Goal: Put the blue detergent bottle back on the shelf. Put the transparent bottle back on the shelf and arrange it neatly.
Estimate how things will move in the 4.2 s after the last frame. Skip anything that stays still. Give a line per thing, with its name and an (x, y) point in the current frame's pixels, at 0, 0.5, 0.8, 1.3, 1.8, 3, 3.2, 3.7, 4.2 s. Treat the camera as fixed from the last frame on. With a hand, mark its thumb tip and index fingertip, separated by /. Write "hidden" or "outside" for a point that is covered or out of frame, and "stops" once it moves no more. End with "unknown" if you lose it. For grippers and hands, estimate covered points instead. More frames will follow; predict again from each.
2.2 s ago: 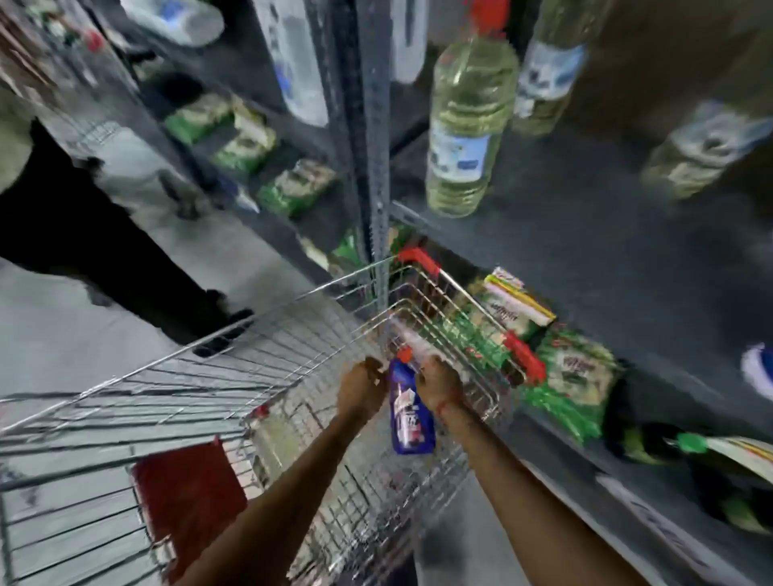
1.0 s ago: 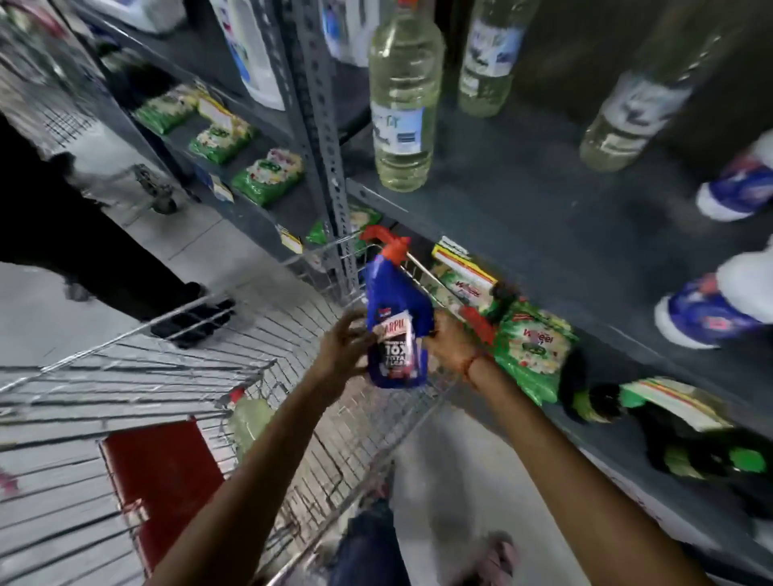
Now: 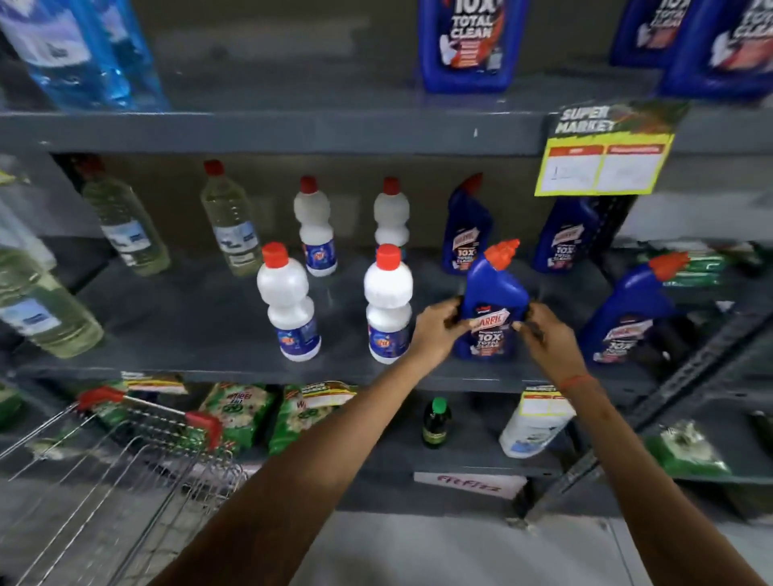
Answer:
transparent bottle with red cap: outside outside outside outside outside outside outside (102, 306) (173, 292)
left hand: (476, 327)/(467, 314) (452, 336)/(437, 309) (243, 403)/(246, 390) outside outside outside outside (94, 371)/(70, 325) (167, 332)/(145, 300)
right hand: (516, 332)/(522, 317) (523, 348)/(524, 323) (300, 402)/(293, 391) (29, 565)/(24, 559) outside outside outside/(17, 546) (106, 333)/(103, 303) (180, 326)/(188, 289)

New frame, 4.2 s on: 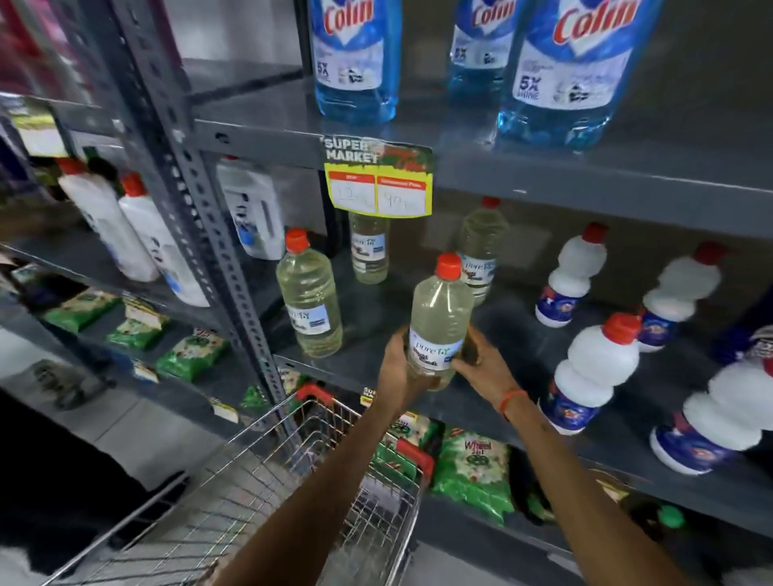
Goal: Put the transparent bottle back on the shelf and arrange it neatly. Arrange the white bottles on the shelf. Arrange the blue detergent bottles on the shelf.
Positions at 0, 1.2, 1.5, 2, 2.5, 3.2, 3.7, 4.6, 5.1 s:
transparent bottle with red cap: (438, 324) (454, 326) (457, 325) (457, 326) (444, 342) stops
white bottle with red cap and blue label: (591, 375) (591, 375) (591, 375) (591, 375) (591, 375) (591, 375) (573, 373) (591, 375) (591, 375)
white bottle with red cap and blue label: (721, 417) (721, 417) (721, 417) (721, 417) (721, 417) (721, 417) (706, 410) (733, 414) (733, 414)
left hand: (448, 373)/(427, 333) (340, 344)/(304, 329) (339, 344)/(303, 327) (339, 344)/(305, 326) (356, 348)/(286, 326) (632, 435)/(554, 372) (596, 436)/(550, 389) outside/(757, 419) outside
right hand: (448, 365)/(453, 324) (413, 374)/(461, 354) (414, 372)/(465, 354) (414, 374)/(465, 357) (417, 373)/(491, 354) (687, 456)/(763, 443) (662, 458)/(711, 444) outside outside

